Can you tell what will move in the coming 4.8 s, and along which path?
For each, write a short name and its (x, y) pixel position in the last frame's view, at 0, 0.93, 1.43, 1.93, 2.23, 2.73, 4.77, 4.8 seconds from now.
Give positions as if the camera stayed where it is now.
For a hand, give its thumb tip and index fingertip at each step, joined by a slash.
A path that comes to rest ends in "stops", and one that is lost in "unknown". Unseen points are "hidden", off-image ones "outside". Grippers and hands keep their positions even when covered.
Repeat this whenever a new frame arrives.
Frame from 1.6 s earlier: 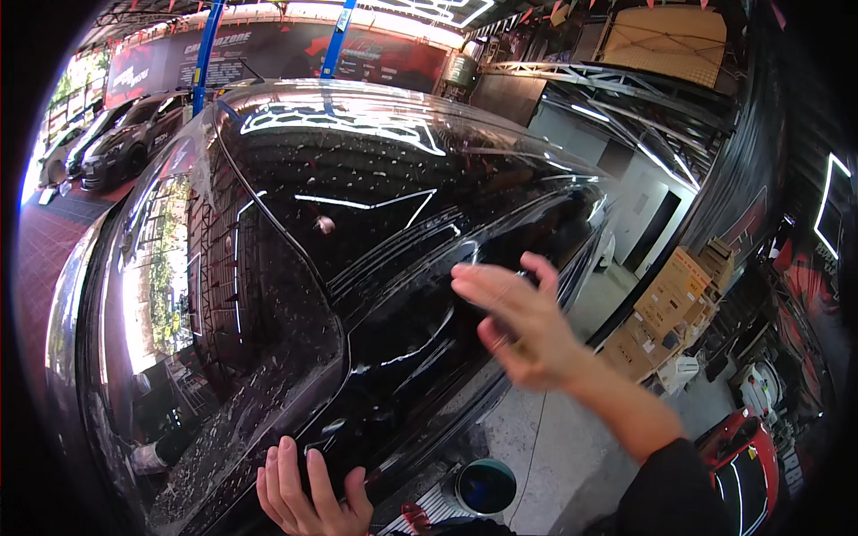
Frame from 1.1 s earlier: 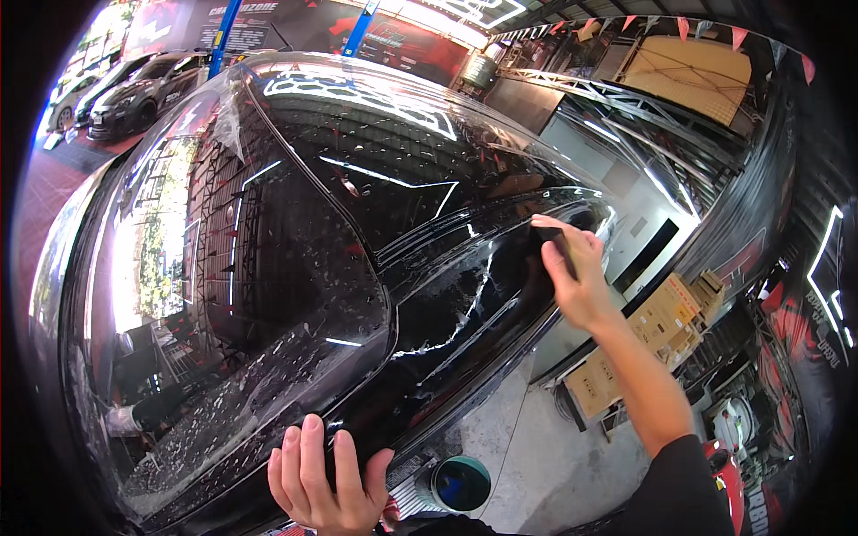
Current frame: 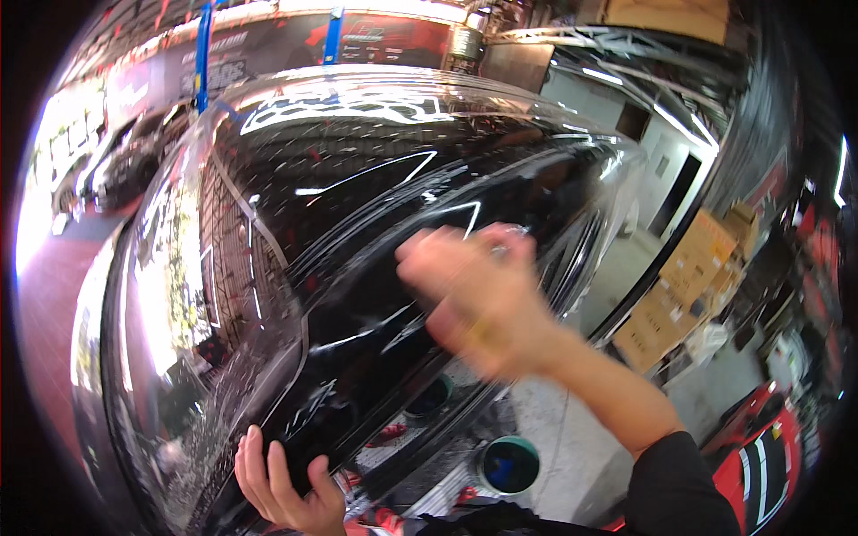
black and yellow squeegee: (472, 328) (518, 462) (490, 480) (486, 476) (564, 432) (611, 200) (604, 234) (596, 226)
left hand: (316, 458)/(270, 442) (293, 294)/(274, 267) unknown
right hand: (460, 310)/(440, 256) (528, 459)/(519, 456) (497, 483)/(499, 479) (489, 474)/(483, 474) (566, 430)/(557, 429) (616, 192)/(611, 191) (603, 228)/(589, 210) (594, 221)/(583, 202)

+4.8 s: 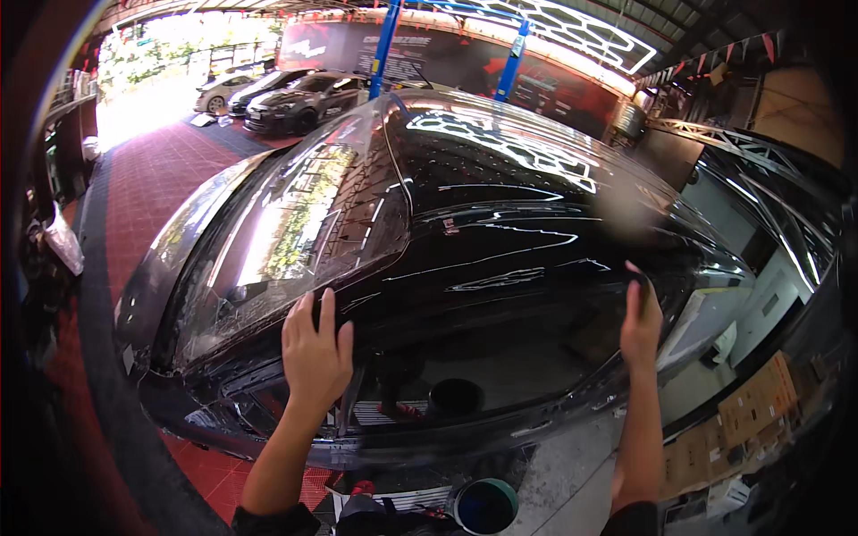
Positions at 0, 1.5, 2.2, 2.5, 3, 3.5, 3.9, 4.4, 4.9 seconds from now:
black and yellow squeegee: (638, 295) (553, 245) (488, 291) (474, 288) (478, 277) (572, 232) (570, 237) (453, 307) (477, 303)
left hand: (354, 324)/(333, 289) (321, 276)/(324, 280) (322, 277)/(325, 287) (320, 279)/(321, 287) (322, 280)/(323, 288) (320, 280)/(322, 289) (316, 279)/(321, 289) (297, 288)/(301, 297) (285, 288)/(288, 297)
right hand: (637, 288)/(635, 271) (531, 250)/(522, 218) (492, 280)/(461, 234) (481, 277)/(444, 239) (475, 270)/(438, 242) (554, 235)/(537, 210) (546, 244)/(540, 216) (478, 284)/(489, 246) (487, 293)/(493, 254)

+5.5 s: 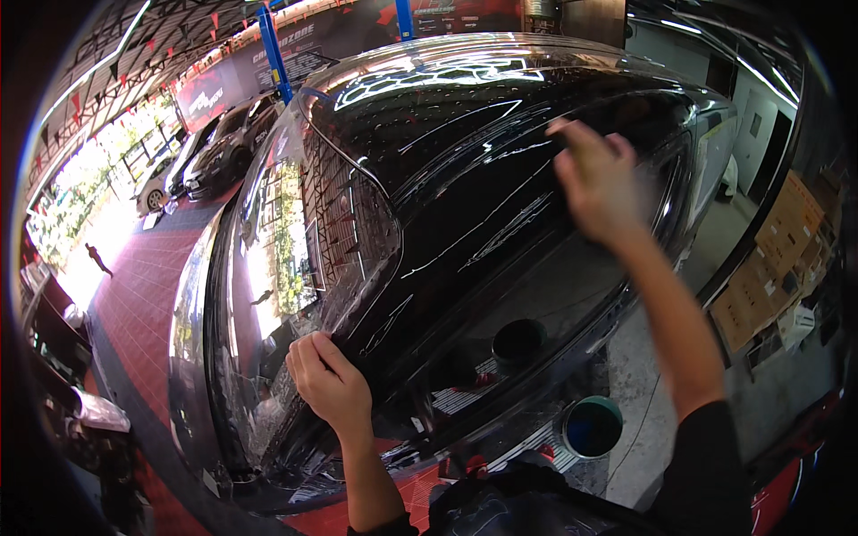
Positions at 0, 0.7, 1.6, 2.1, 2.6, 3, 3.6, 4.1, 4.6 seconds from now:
black and yellow squeegee: (574, 163) (485, 286) (559, 140) (632, 142) (585, 160) (571, 139) (518, 183) (609, 116) (607, 120)
left hand: (316, 339)/(323, 345) (314, 341)/(324, 344) (308, 341)/(317, 346) (315, 336)/(319, 339) (308, 336)/(312, 341) (309, 343)/(315, 347) (295, 352)/(301, 358) (299, 365)/(302, 367) (293, 368)/(297, 372)
right hand: (541, 181)/(529, 154) (482, 265)/(428, 229) (545, 159)/(518, 134) (608, 150)/(591, 122) (569, 167)/(563, 140) (554, 151)/(543, 131) (522, 176)/(514, 157) (588, 133)/(579, 115) (600, 134)/(595, 119)

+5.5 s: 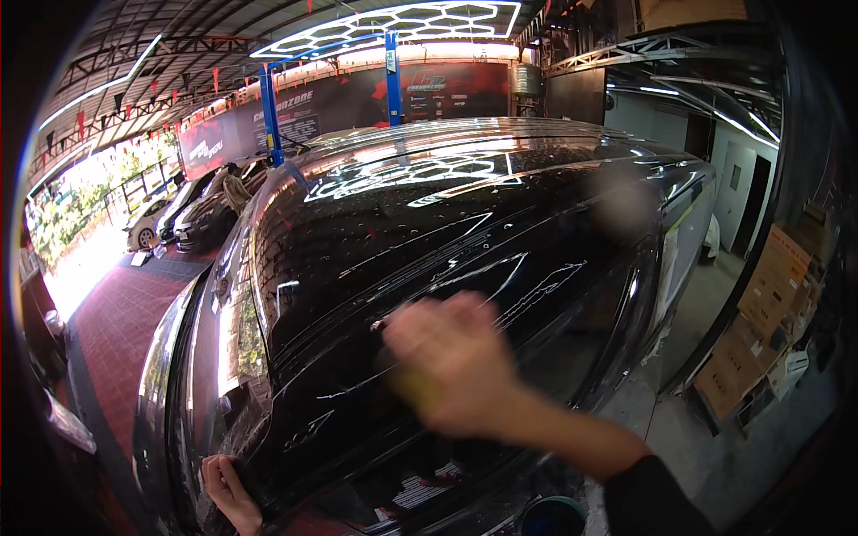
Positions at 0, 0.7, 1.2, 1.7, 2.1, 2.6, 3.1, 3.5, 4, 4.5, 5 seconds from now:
black and yellow squeegee: (413, 386) (589, 253) (550, 279) (390, 383) (345, 394) (456, 298) (466, 291) (522, 278) (534, 321) (406, 469) (353, 465)
left hand: (218, 461)/(229, 468) (227, 465)/(236, 467) (225, 454)/(233, 455) (222, 442)/(228, 445) (219, 443)/(226, 445) (222, 441)/(228, 442) (228, 444)/(235, 444) (232, 444)/(240, 444) (309, 525)/(320, 515) (390, 467)/(423, 425) (335, 463)/(362, 422)
right hand: (421, 358)/(410, 321) (560, 268)/(548, 239) (526, 287)/(506, 251) (408, 389)/(345, 346) (357, 398)/(300, 358) (435, 315)/(402, 274) (462, 312)/(443, 275) (511, 294)/(498, 259) (551, 322)/(529, 305) (426, 476)/(415, 457) (389, 479)/(376, 470)

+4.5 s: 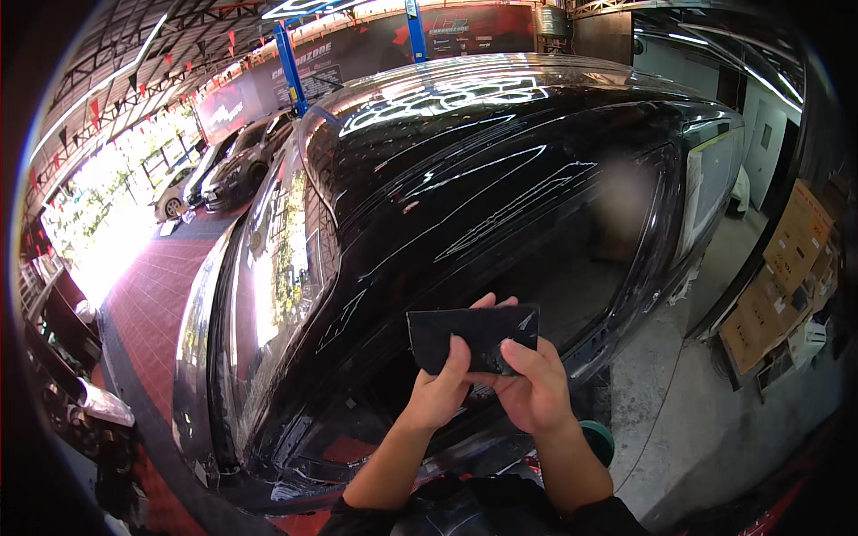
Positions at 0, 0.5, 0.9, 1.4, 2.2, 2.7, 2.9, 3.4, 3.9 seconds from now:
black and yellow squeegee: (472, 339) (422, 332) (336, 342) (384, 288) (337, 297) (379, 265) (425, 230) (382, 249) (336, 304)
left hand: (457, 334)/(486, 301) (407, 324)/(430, 292) (375, 313)/(360, 267) (386, 306)/(405, 229) (359, 320)/(368, 243) (384, 277)/(400, 208) (413, 256)/(442, 189) (372, 294)/(393, 227) (318, 309)/(351, 257)
right hand: (493, 342)/(482, 323) (458, 344)/(443, 340) (492, 248)/(490, 248) (557, 94)/(560, 105) (567, 94)/(579, 131) (555, 95)/(564, 132) (555, 109)/(558, 133) (551, 109)/(553, 135) (566, 122)/(570, 104)

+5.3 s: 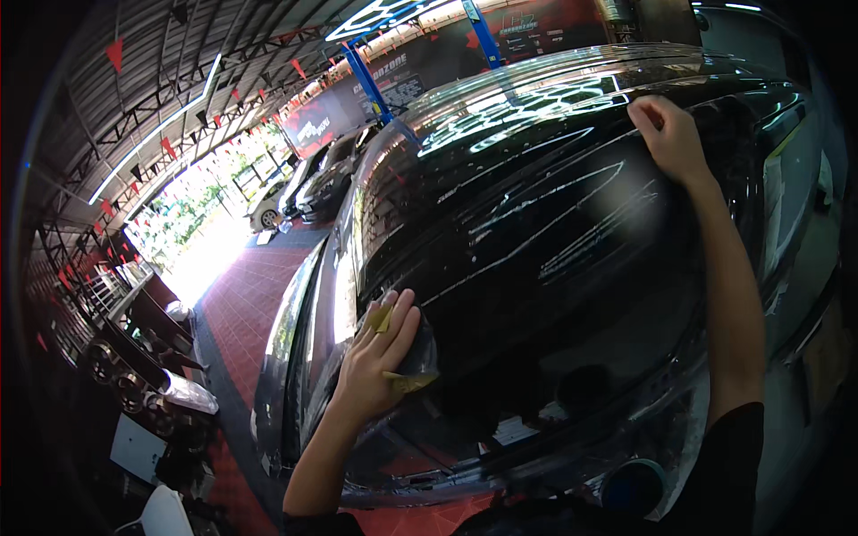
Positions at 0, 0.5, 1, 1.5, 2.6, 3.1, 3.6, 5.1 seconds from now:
black and yellow squeegee: (409, 351) (398, 306) (434, 271) (403, 296) (478, 230) (517, 232) (500, 270) (436, 267)
left hand: (426, 359)/(420, 302) (411, 317)/(429, 261) (426, 295)/(456, 238) (410, 309)/(437, 257) (468, 260)/(499, 207) (506, 260)/(538, 208) (483, 291)/(525, 228) (454, 269)/(469, 225)
right hand: (624, 106)/(626, 106) (613, 125)/(620, 125) (619, 128)/(620, 126) (621, 130)/(623, 134) (607, 132)/(610, 142) stops

